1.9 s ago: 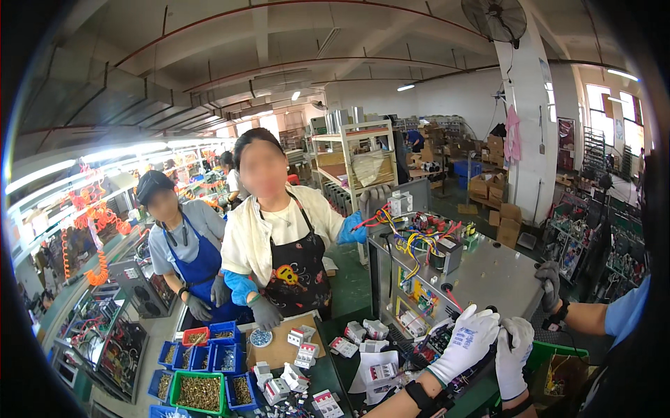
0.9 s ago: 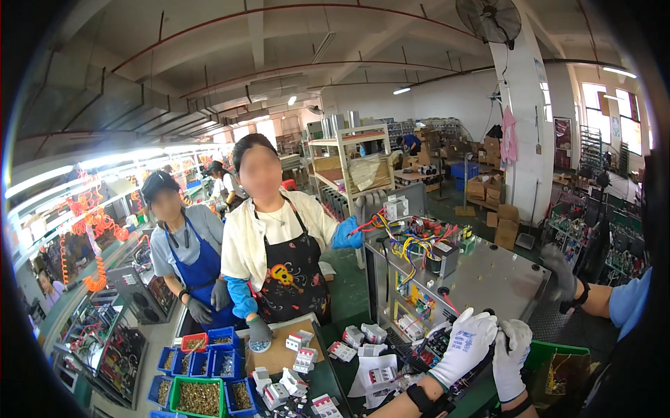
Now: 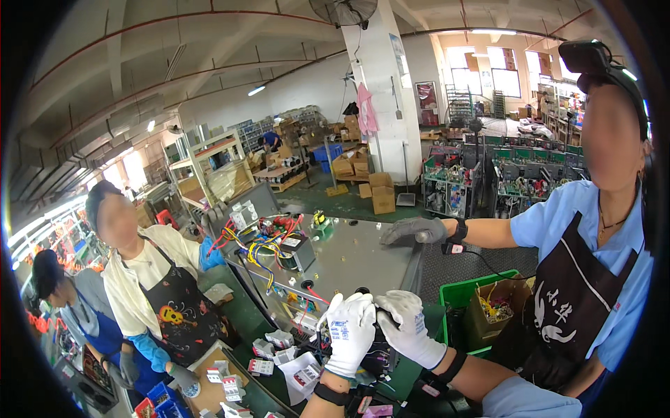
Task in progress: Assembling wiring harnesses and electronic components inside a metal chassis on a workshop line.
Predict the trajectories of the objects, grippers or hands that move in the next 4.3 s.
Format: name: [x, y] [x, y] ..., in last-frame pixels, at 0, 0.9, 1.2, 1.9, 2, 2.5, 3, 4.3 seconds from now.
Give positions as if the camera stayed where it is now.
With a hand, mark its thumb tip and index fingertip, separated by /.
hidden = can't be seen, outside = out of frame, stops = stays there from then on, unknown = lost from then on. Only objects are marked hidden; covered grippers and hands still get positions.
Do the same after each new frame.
left hand: [371, 307]/[370, 303] [373, 306]/[371, 308] [371, 308]/[371, 309] [369, 309]/[371, 308] [368, 309]/[370, 308] [354, 283]/[358, 275] [395, 335]/[394, 332] outside
right hand: [379, 314]/[378, 303] [386, 308]/[383, 302] [384, 309]/[380, 301] [378, 324]/[391, 293] [378, 324]/[391, 293] [379, 324]/[392, 293] [384, 313]/[400, 285] [388, 319]/[398, 290]

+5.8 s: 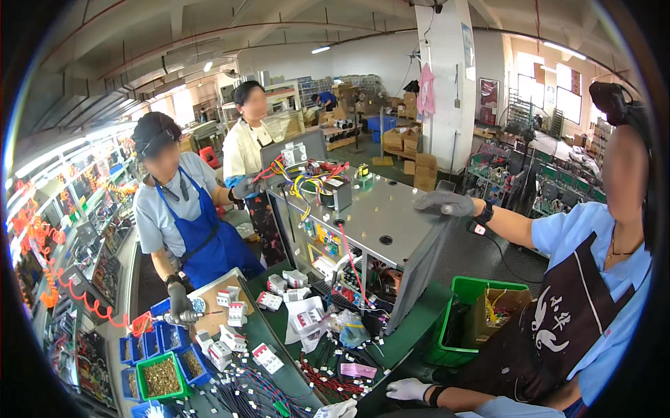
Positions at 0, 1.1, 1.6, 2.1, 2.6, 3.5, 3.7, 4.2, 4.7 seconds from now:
left hand: [354, 409]/[356, 403] outside outside outside outside outside outside outside outside
right hand: [388, 395]/[390, 390] [385, 410]/[390, 406] [367, 355]/[368, 349] [339, 329]/[350, 323] [338, 330]/[343, 323] [363, 344]/[363, 332] [380, 360]/[386, 346] [361, 381]/[360, 359] [372, 369]/[372, 353]

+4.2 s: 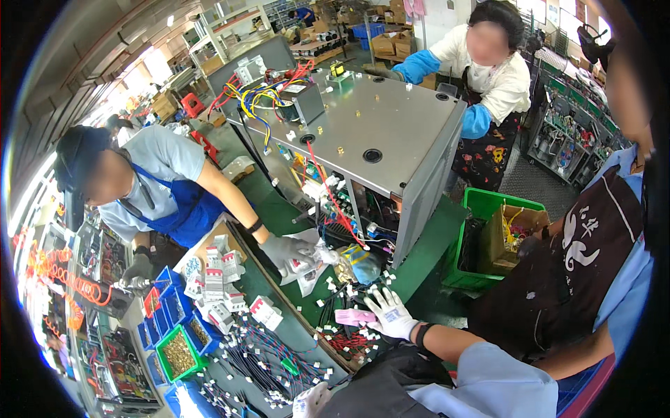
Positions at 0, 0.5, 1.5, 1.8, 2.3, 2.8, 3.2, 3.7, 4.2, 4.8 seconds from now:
left hand: [326, 394]/[324, 385] [332, 397]/[331, 388] [364, 383]/[361, 381] [361, 367]/[357, 362] [367, 360]/[349, 358] [355, 364]/[350, 363] [339, 348]/[330, 340] [331, 344]/[322, 338] [352, 348]/[347, 342] [373, 387]/[370, 383]
right hand: [371, 324]/[368, 298] [381, 312]/[380, 292] [369, 356]/[353, 350] [372, 348]/[354, 341] [377, 307]/[351, 298] [370, 310]/[362, 309] [380, 294]/[373, 286] [384, 314]/[377, 308] [385, 344]/[363, 338] [391, 334]/[372, 312]

